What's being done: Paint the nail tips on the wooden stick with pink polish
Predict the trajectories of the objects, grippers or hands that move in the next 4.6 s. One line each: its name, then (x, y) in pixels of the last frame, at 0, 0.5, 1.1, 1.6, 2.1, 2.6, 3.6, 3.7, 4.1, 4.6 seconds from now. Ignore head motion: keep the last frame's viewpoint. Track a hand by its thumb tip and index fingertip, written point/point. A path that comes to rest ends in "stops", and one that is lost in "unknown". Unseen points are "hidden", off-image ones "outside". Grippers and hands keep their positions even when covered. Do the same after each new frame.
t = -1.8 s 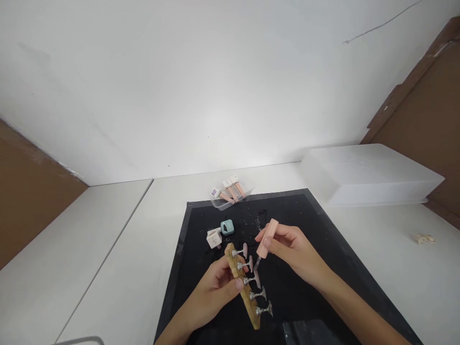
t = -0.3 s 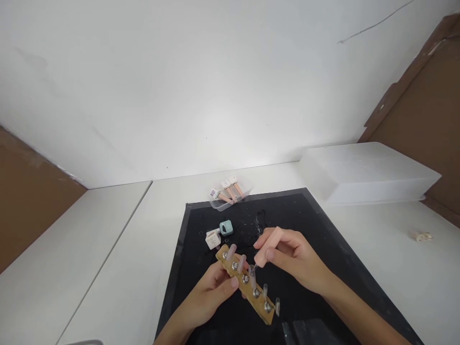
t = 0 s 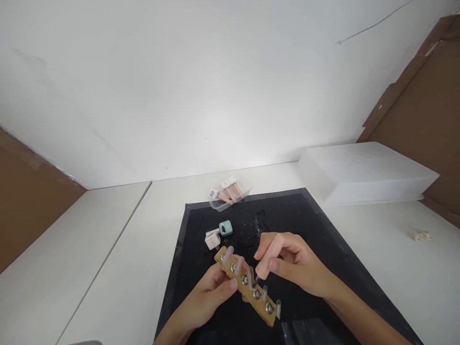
pink polish brush cap: (270, 257) (268, 249) (268, 247) (264, 248) (265, 240) (270, 246) (269, 250) (270, 248) (274, 242) (272, 242)
pink-painted nail tip: (251, 277) (248, 279) (249, 284) (253, 286) (253, 286) (249, 280) (247, 278) (246, 277) (247, 277) (250, 280)
left hand: (237, 280)/(246, 266) (236, 280)/(248, 269) (236, 284)/(247, 274) (235, 287)/(247, 274) (236, 287)/(246, 272) (230, 280)/(238, 257) (230, 276)/(238, 260) (229, 277)/(237, 259) (230, 276)/(239, 259) (233, 280)/(243, 269)
right hand: (267, 259)/(264, 271) (265, 255)/(263, 265) (265, 249)/(258, 257) (260, 246)/(255, 253) (260, 240)/(257, 251) (267, 242)/(261, 248) (262, 254)/(260, 254) (264, 251)/(261, 251) (269, 246)/(265, 248) (266, 246)/(266, 256)

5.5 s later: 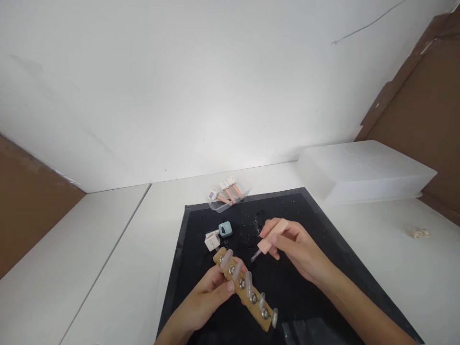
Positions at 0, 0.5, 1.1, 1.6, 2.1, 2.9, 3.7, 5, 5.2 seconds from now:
wooden stick with nail tip stands: (243, 287) (251, 294) (254, 297) (253, 297) (253, 296) (250, 292) (245, 281) (252, 294) (252, 294)
pink polish brush cap: (272, 237) (263, 249) (261, 252) (264, 249) (268, 246) (267, 250) (271, 231) (263, 242) (258, 256)
pink-painted nail tip: (249, 282) (252, 293) (258, 301) (258, 303) (258, 301) (247, 287) (242, 269) (252, 284) (252, 284)
left hand: (233, 282)/(243, 271) (239, 288)/(251, 277) (245, 296)/(256, 279) (244, 299)/(255, 282) (244, 296)/(255, 281) (238, 284)/(250, 275) (234, 271)/(245, 262) (236, 264)/(237, 261) (227, 258)/(230, 255)
right hand: (268, 235)/(266, 246) (256, 241)/(257, 257) (251, 243)/(258, 263) (257, 237)/(261, 259) (259, 238)/(268, 256) (262, 242)/(265, 259) (269, 223)/(261, 232) (255, 236)/(258, 256) (252, 257)/(257, 275)

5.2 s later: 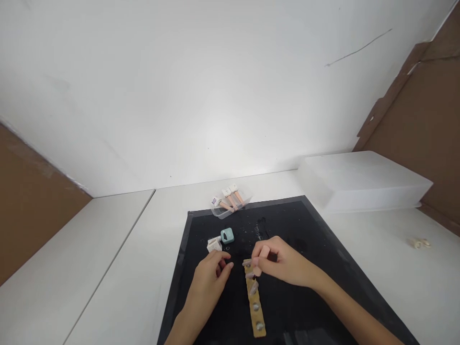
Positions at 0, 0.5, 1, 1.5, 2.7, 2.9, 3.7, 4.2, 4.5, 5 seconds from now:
pink polish brush cap: (261, 260) (259, 268) (258, 268) (259, 264) (252, 259) (252, 261) (245, 267) (243, 269) (245, 265) (255, 250)
square white polish bottle: (214, 246) (214, 246) (214, 246) (214, 247) (219, 240) (219, 240) (221, 242) (224, 250) (220, 248) (206, 234)
left hand: (231, 263)/(233, 260) (227, 258)/(230, 254) (225, 255)/(228, 250) (211, 252)/(214, 239) (217, 247)/(217, 232) (216, 247)/(216, 232) (217, 253)/(217, 236) (220, 261)/(219, 241) (216, 259)/(214, 241) (206, 244)/(200, 229)
right hand: (254, 261)/(260, 278) (257, 278)/(261, 287) (256, 276)/(261, 287) (256, 273)/(257, 285) (251, 266)/(236, 257) (251, 268)/(235, 259) (246, 271)/(230, 267) (242, 274)/(232, 273) (242, 272)/(228, 261) (252, 247)/(241, 245)

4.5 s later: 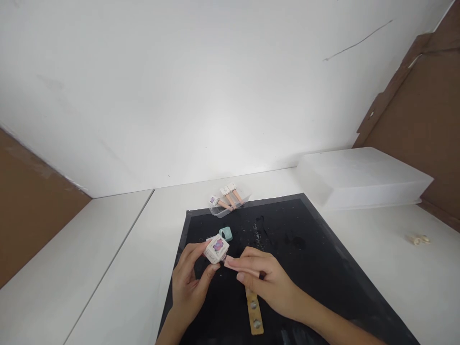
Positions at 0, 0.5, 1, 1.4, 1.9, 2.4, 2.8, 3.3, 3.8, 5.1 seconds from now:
wooden stick with nail tip stands: (252, 297) (252, 297) (252, 297) (252, 297) (252, 297) (252, 297) (252, 297) (249, 306) (260, 314) (231, 298)
pink polish brush cap: (241, 267) (251, 251) (253, 249) (252, 250) (254, 249) (257, 244) (261, 235) (262, 233) (268, 228) (259, 270)
square white polish bottle: (216, 249) (202, 235) (211, 240) (213, 242) (213, 247) (214, 251) stops
pink-painted nail tip: (251, 290) (251, 290) (251, 290) (251, 290) (251, 290) (251, 290) (251, 290) (249, 296) (259, 306) (231, 281)
left hand: (212, 260)/(210, 243) (202, 245)/(196, 230) (209, 247)/(214, 233) (209, 251)/(216, 237) (207, 258)/(216, 248) (205, 257)/(214, 257) (227, 274)/(236, 245) (235, 287)/(245, 248) (239, 306)/(253, 264) (225, 272)/(234, 254)
right hand: (238, 274)/(223, 263) (248, 248)/(237, 246) (251, 241)/(240, 245) (249, 242)/(239, 247) (251, 240)/(241, 245) (254, 236)/(245, 240) (261, 226)/(255, 231) (262, 225)/(255, 229) (268, 222)/(263, 222) (260, 273)/(252, 272)

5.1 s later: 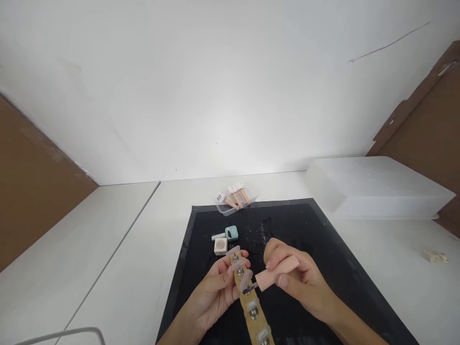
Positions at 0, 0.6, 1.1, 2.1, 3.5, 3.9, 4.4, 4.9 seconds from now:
wooden stick with nail tip stands: (249, 299) (249, 304) (250, 301) (251, 304) (253, 306) (252, 308) stops
pink-painted nail tip: (246, 281) (243, 285) (244, 283) (246, 286) (252, 289) (252, 292) (251, 296) (250, 296)
left hand: (236, 271)/(244, 253) (235, 278)/(244, 256) (237, 275)/(244, 256) (238, 280)/(247, 257) (240, 279)/(248, 259) (240, 280)/(246, 259) stops
right hand: (277, 276)/(269, 275) (276, 270)/(269, 268) (277, 276)/(268, 274) (275, 276)/(266, 273) (277, 272)/(267, 276) (281, 267)/(269, 270) (276, 265)/(270, 273) (283, 264)/(272, 269)

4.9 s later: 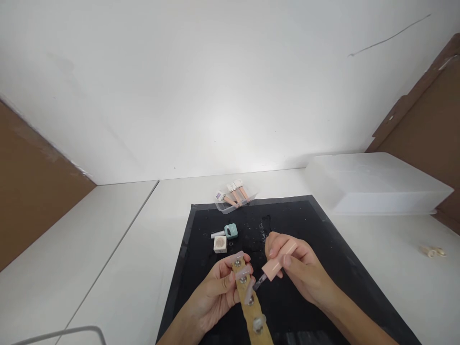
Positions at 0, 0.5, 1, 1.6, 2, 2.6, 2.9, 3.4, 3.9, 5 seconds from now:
wooden stick with nail tip stands: (250, 303) (250, 304) (250, 304) (256, 299) (256, 301) (250, 301) (249, 301) (249, 302) (247, 305) (247, 315)
pink polish brush cap: (279, 260) (276, 261) (278, 259) (270, 239) (264, 248) (277, 249) (274, 262) (274, 269) (271, 281) (272, 300)
pink-painted nail tip: (249, 289) (249, 294) (250, 284) (250, 278) (252, 281) (256, 277) (254, 284) (254, 287) (251, 291) (248, 302)
left hand: (237, 278)/(246, 257) (238, 279)/(246, 257) (238, 279)/(247, 258) (235, 276)/(240, 252) (237, 276)/(243, 256) (235, 271)/(244, 255) (236, 269)/(245, 255) (238, 269)/(244, 263) (242, 276)/(254, 264) (246, 287)/(255, 275)
right hand: (282, 258)/(271, 263) (275, 257)/(268, 263) (278, 254)/(270, 262) (264, 255)/(260, 251) (258, 273)/(258, 267) (267, 268)/(271, 270) (270, 279)/(273, 299) (271, 281)/(276, 311) (265, 286)/(276, 319) (263, 293)/(261, 324)

